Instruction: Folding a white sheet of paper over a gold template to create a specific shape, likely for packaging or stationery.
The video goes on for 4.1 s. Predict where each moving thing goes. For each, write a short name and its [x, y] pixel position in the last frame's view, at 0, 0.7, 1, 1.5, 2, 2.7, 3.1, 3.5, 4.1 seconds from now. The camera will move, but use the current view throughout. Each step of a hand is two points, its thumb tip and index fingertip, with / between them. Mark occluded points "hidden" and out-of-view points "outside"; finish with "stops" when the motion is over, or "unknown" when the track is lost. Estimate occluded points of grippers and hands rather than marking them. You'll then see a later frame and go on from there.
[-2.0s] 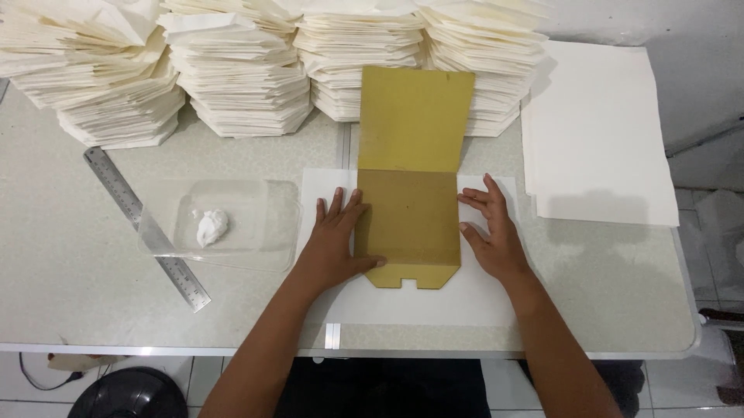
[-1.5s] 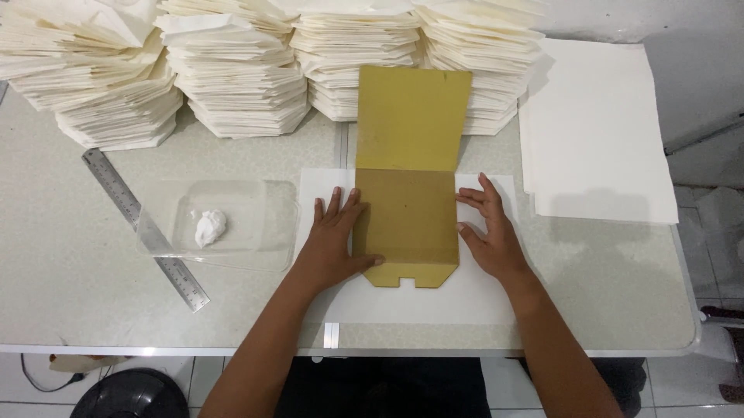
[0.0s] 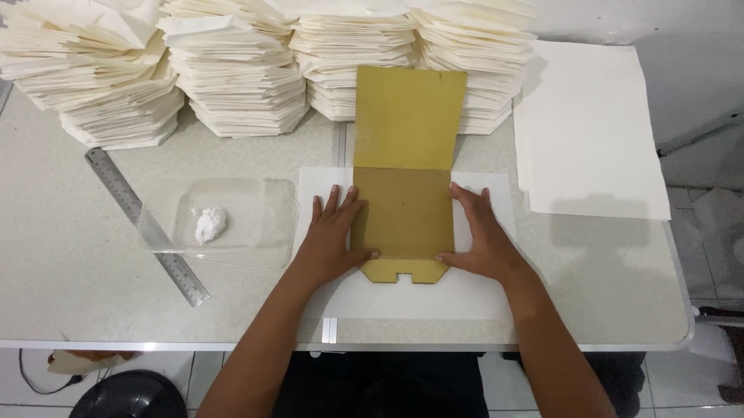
white paper sheet: [405, 244] [405, 244] [405, 244] [406, 244] [404, 243] [409, 246] [410, 245] [415, 244] [428, 246]
left hand: [379, 255]/[365, 203] [379, 256]/[366, 204] [364, 220]/[347, 183] [358, 208]/[304, 163] [355, 211]/[306, 167] [363, 261]/[315, 220] [347, 328]/[334, 261] [323, 304]/[303, 258] [366, 211]/[351, 229]

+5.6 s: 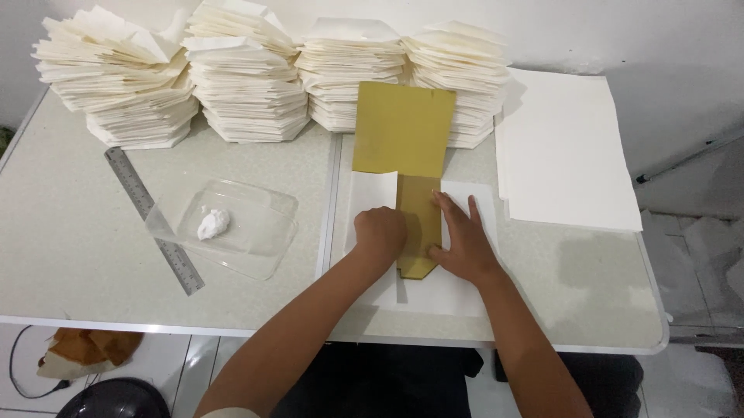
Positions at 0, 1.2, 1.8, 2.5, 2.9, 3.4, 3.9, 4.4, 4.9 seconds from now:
left hand: [385, 233]/[384, 242] [392, 243]/[386, 217] [398, 240]/[383, 198] [397, 241]/[386, 203] [393, 239]/[384, 205] [377, 305]/[384, 263] [363, 336]/[387, 296] [380, 284]/[394, 251] [381, 349]/[405, 309]
right hand: [430, 246]/[433, 192] [450, 246]/[443, 189] [450, 246]/[432, 199] [439, 240]/[415, 192] [350, 209]/[348, 162] [345, 208]/[341, 167] [343, 211]/[344, 167] [353, 194]/[346, 162] [353, 197]/[344, 164]

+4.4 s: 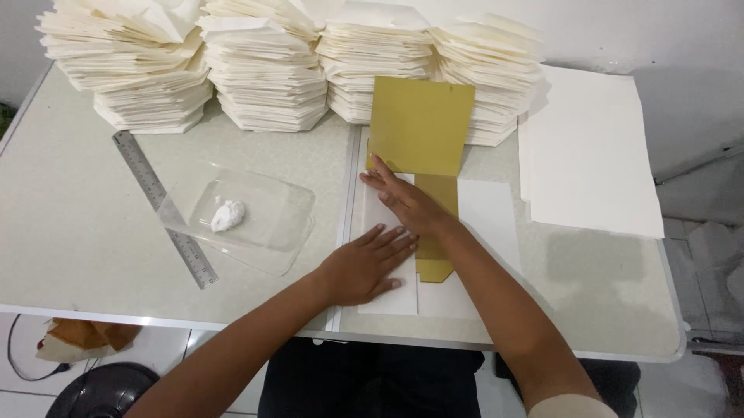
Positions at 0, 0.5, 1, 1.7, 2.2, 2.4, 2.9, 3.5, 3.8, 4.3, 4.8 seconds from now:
left hand: [403, 284]/[416, 250] [408, 353]/[430, 311] [381, 220]/[392, 191] [393, 216]/[384, 187] [401, 218]/[390, 185] [401, 218]/[390, 185] [393, 216]/[386, 186] [399, 218]/[392, 187] stops
right hand: [380, 191]/[371, 156] [379, 194]/[369, 159] [397, 180]/[384, 152] [366, 148]/[338, 144] [220, 258]/[218, 217] [216, 246]/[205, 202] [442, 187]/[404, 167] [405, 205]/[409, 177] [405, 228]/[411, 197] [397, 210]/[409, 178] [391, 244]/[410, 203]

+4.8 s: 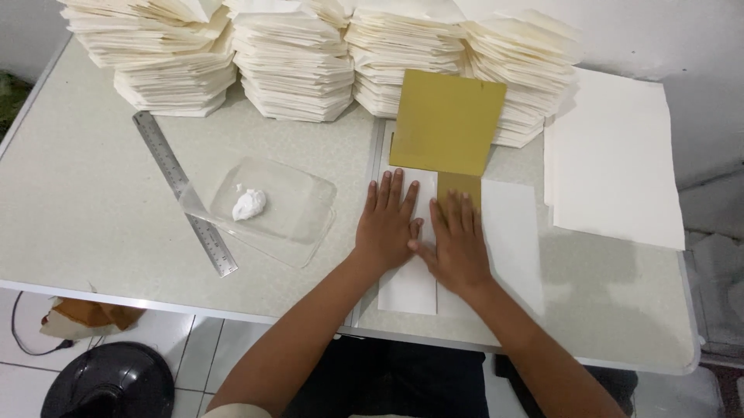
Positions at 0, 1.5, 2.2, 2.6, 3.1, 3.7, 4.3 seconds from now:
right hand: [411, 241]/[432, 202] [406, 235]/[432, 194] [406, 242]/[432, 201] [416, 213]/[443, 175] [409, 189]/[440, 151] [232, 263]/[246, 205] [270, 232]/[249, 192]

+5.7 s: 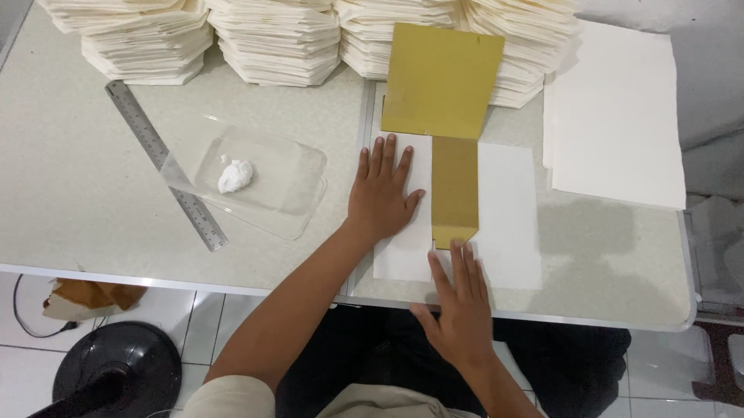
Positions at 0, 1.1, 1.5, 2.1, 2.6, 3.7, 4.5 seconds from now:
white paper sheet: [456, 212] [455, 213] [455, 212] [454, 212] [455, 212] [430, 209] [428, 210]
right hand: [410, 303]/[432, 253] [393, 332]/[429, 266] [390, 306]/[428, 251] [424, 298]/[441, 257] [498, 242]/[572, 216] [436, 202]/[436, 143] [425, 210]/[422, 156]

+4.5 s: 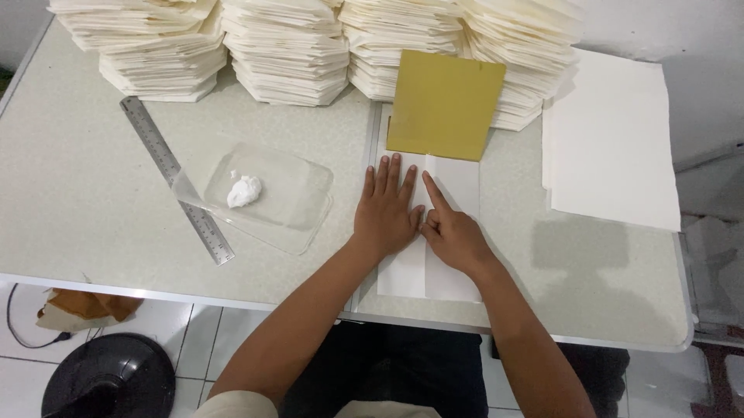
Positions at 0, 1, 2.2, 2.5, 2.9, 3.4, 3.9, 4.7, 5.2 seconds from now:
left hand: [421, 204]/[414, 169] [430, 212]/[413, 170] [441, 225]/[414, 169] [443, 226]/[414, 169] [436, 215]/[413, 170] stops
right hand: [428, 228]/[425, 175] [441, 193]/[492, 139] [426, 154]/[495, 110] [430, 177]/[492, 129] [435, 217]/[487, 169] [420, 272]/[469, 204] [456, 245]/[499, 175] [444, 208]/[460, 166] [414, 287]/[442, 201]

